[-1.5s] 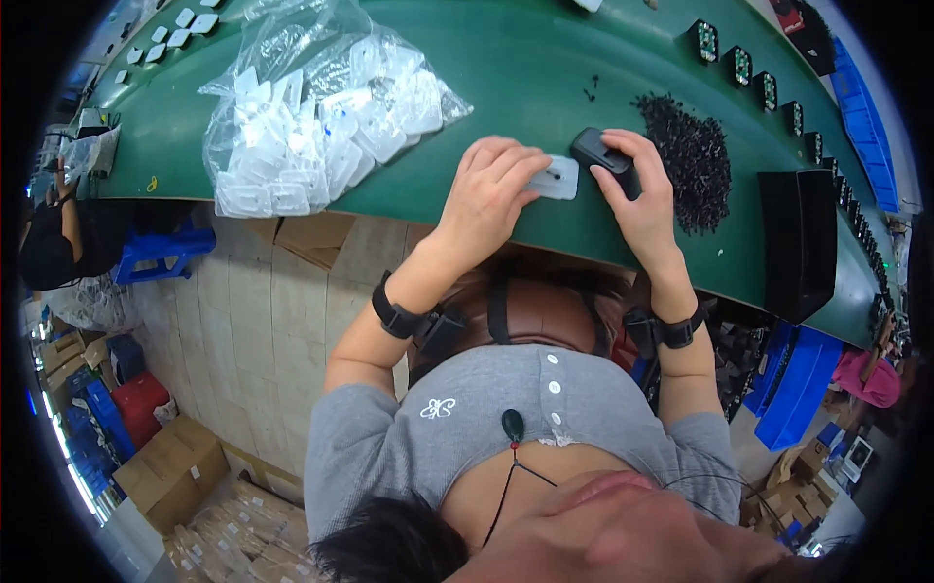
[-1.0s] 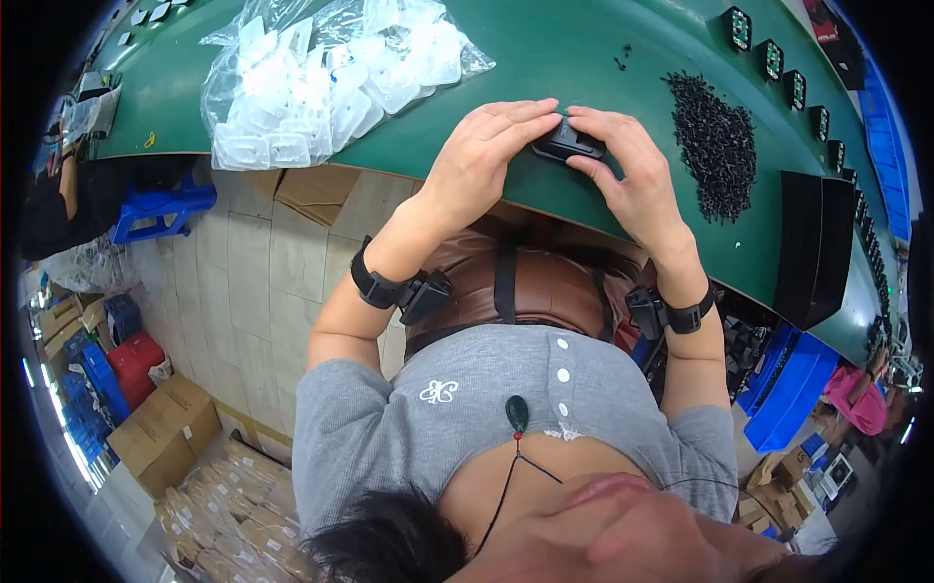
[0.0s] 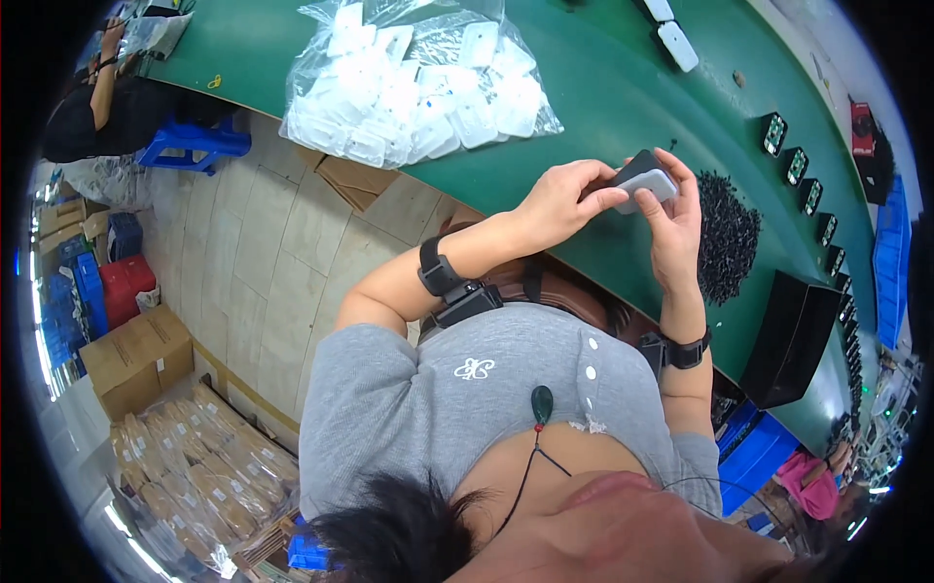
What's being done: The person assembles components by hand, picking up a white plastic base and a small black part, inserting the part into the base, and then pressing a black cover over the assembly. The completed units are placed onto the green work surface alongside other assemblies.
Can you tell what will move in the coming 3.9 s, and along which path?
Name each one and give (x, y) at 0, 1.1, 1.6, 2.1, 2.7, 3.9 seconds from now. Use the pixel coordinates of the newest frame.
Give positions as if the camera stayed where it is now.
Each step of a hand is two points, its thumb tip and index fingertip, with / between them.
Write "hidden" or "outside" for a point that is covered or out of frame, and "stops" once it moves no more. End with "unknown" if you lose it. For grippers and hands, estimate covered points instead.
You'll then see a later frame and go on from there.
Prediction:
white plastic base: (647, 189) (723, 73) stops
black cover housing: (638, 169) (710, 74) stops
white plastic base: hidden hidden (582, 124) (650, 177) (651, 169) (614, 142)
small black pin: hidden hidden hidden (653, 176) (644, 171) (607, 137)
left hand: (620, 195)/(612, 179) (489, 62)/(456, 32) (566, 127)/(564, 113) (638, 171)/(654, 167) (633, 171)/(636, 161) (593, 123)/(598, 123)
right hand: (641, 187)/(656, 149) (720, 119)/(723, 110) (670, 144)/(679, 140) (656, 178)/(662, 163) (656, 182)/(665, 182) (631, 117)/(656, 107)

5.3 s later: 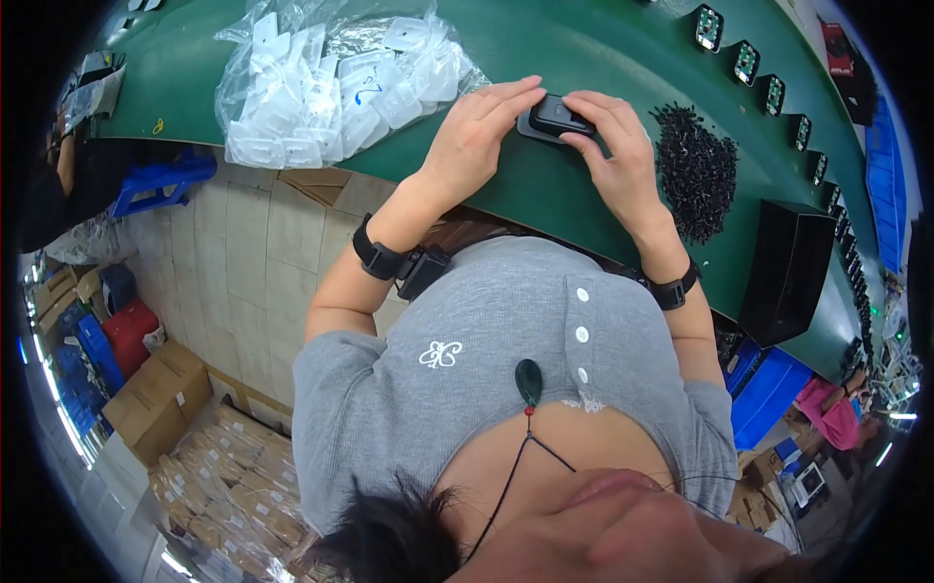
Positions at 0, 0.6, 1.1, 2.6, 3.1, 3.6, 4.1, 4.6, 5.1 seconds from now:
white plastic base: (540, 130) hidden hidden (569, 108) (687, 47) (743, 25) hidden hidden hidden
black cover housing: (562, 117) (551, 125) (543, 124) (565, 91) (753, 5) hidden hidden hidden hidden
white plastic base: hidden hidden hidden hidden hidden (430, 39) (405, 47) (566, 119) (577, 129)
left hand: (505, 122)/(540, 91) (506, 137)/(540, 109) (499, 123)/(533, 103) (560, 124)/(546, 96) (371, 29)/(356, 13) (434, 51)/(400, 20) (416, 55)/(398, 25) (562, 122)/(573, 110) (582, 127)/(582, 116)
right hand: (572, 133)/(573, 99) (560, 146)/(553, 113) (557, 140)/(552, 109) (580, 99)/(584, 59) outside (742, 18)/(739, 16) (678, 110)/(683, 99) (652, 107)/(656, 106) (592, 125)/(589, 121)

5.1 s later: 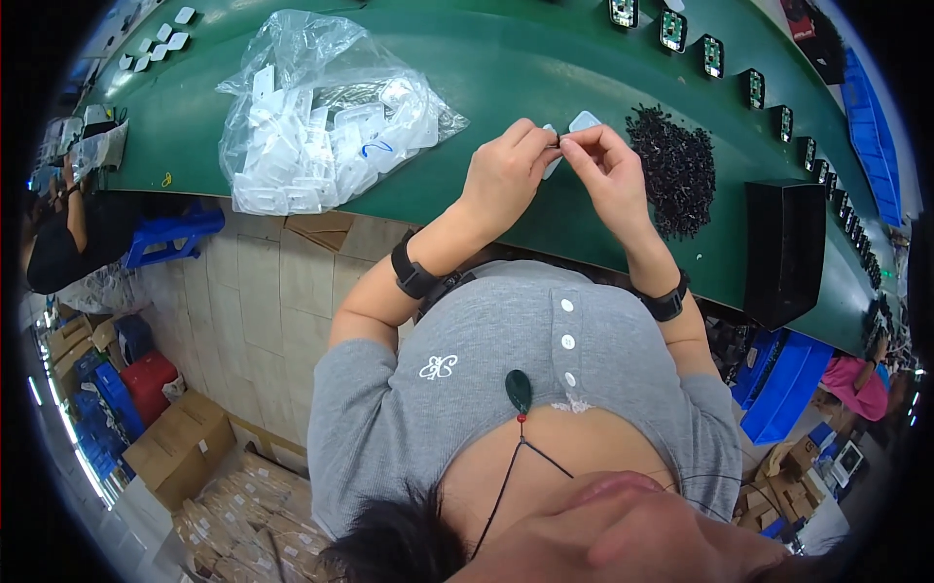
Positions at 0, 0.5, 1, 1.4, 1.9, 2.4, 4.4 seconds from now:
white plastic base: (552, 152) (549, 163) (554, 149) (550, 147) (555, 156) (511, 127) (519, 95)
small black pin: (558, 143) (553, 151) (553, 153) (540, 142) (524, 129) (508, 117) hidden
black cover housing: hidden (663, 29) (663, 29) (663, 29) (663, 29) (668, 25) (557, 84)
left hand: (556, 149)/(554, 138) (547, 159)/(550, 148) (541, 155)/(543, 145) (538, 155)/(538, 155) (540, 152)/(544, 148) (510, 92)/(505, 85) (502, 104)/(514, 71)
right hand: (565, 146)/(563, 142) (565, 159)/(569, 151) (565, 163)/(569, 161) (548, 164)/(557, 163) (551, 162)/(565, 143) outside (581, 102)/(579, 69)

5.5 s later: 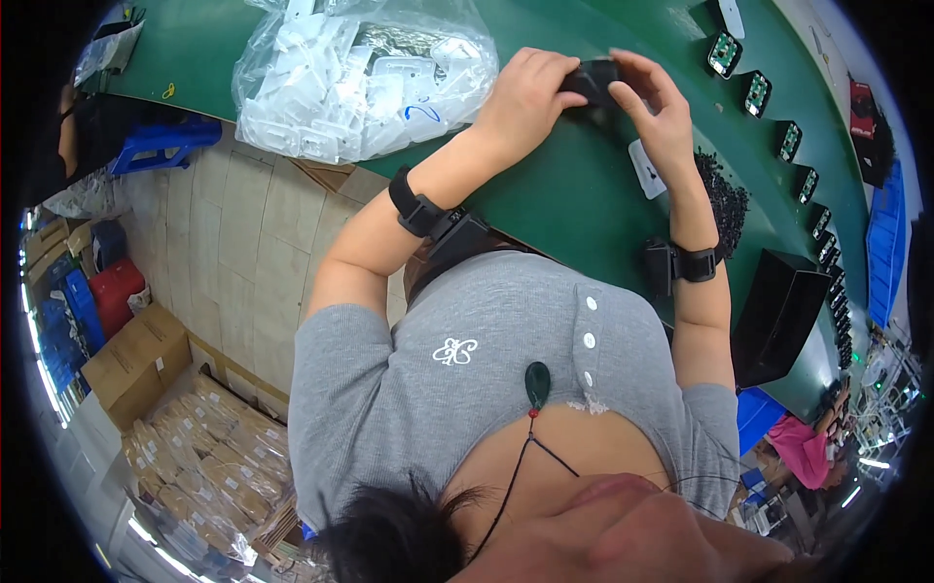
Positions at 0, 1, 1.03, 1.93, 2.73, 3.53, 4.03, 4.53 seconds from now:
white plastic base: (648, 168) (648, 168) (648, 168) (638, 138) (612, 169) (613, 177) (632, 163) (608, 119)
black cover housing: hidden hidden hidden hidden hidden hidden (748, 89) (683, 65)
left hand: (573, 99)/(575, 54) (458, 81)/(436, 56) (456, 82)/(435, 57) (612, 136)/(640, 104) (590, 173)/(615, 141) (590, 186)/(617, 156) (603, 181)/(622, 144) (583, 131)/(605, 95)
right hand: (605, 88)/(609, 60) (676, 51)/(685, 35) (675, 71)/(684, 54) (690, 173)/(703, 168) (622, 169)/(626, 161) (623, 190)/(623, 175) (739, 67)/(756, 63) (681, 59)/(696, 39)

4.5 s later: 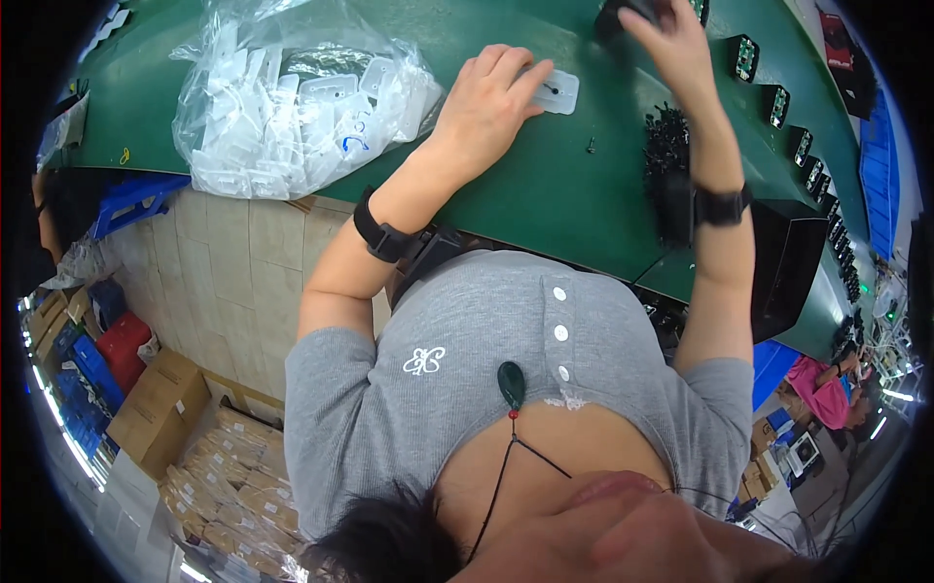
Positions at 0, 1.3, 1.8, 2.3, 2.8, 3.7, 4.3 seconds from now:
white plastic base: (552, 90) hidden (562, 84) (681, 22) (733, 4) stops
black cover housing: (628, 17) (544, 92) (547, 64) (760, 8) (718, 5) stops
clear bag of white bases: (299, 105) (299, 105) (299, 105) (299, 105) (295, 105) (333, 76) (341, 46)
left hand: (533, 107)/(548, 65) (498, 108)/(538, 73) (525, 102)/(523, 85) (376, 106)/(361, 90) (387, 113)/(374, 100) (221, 82)/(219, 88) (277, 141)/(268, 136)
right hand: (627, 12)/outside (561, 107)/(550, 76) (564, 83)/(582, 33) outside (736, 1)/outside outside outside

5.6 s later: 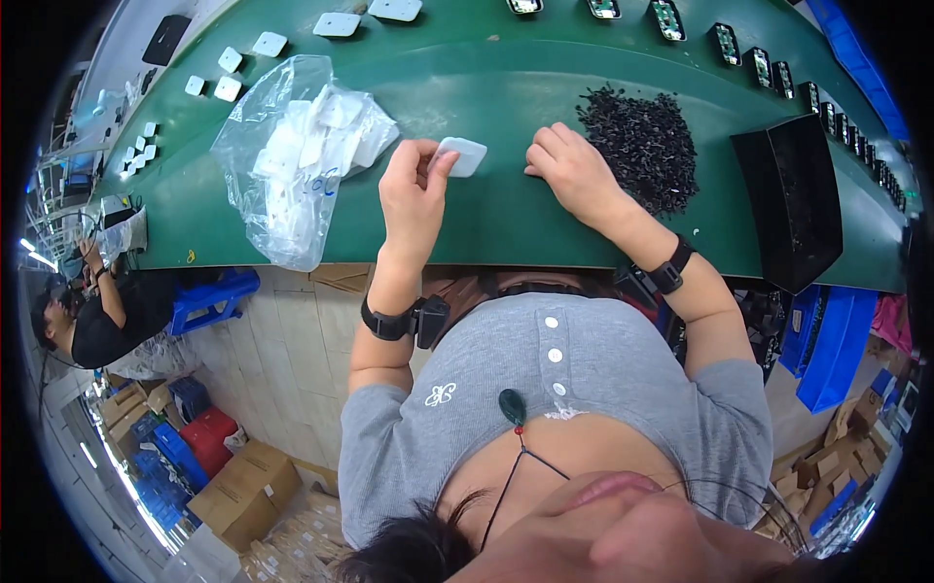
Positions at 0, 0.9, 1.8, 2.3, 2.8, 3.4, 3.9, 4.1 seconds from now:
white plastic base: (458, 156) (568, 169) (556, 113) (499, 115) (500, 125) (479, 135) (487, 117) (487, 115)
small black pin: hidden (581, 162) (563, 120) (493, 123) (484, 126) (474, 128) (488, 115) (487, 114)
black cover housing: hidden hidden hidden hidden hidden (519, 7) (538, 76) (524, 76)
left hand: (453, 152)/(443, 154) (560, 160)/(566, 156) (528, 119)/(534, 117) (484, 129)/(489, 127) (486, 126)/(492, 126) (471, 117)/(462, 103) (479, 145)/(475, 105) (473, 141)/(476, 104)
right hand: (531, 166)/(539, 158) (590, 168)/(594, 164) (575, 130)/(580, 131) (501, 128)/(511, 130) (500, 128)/(516, 111) outside (550, 86)/(545, 45) (545, 91)/(531, 58)

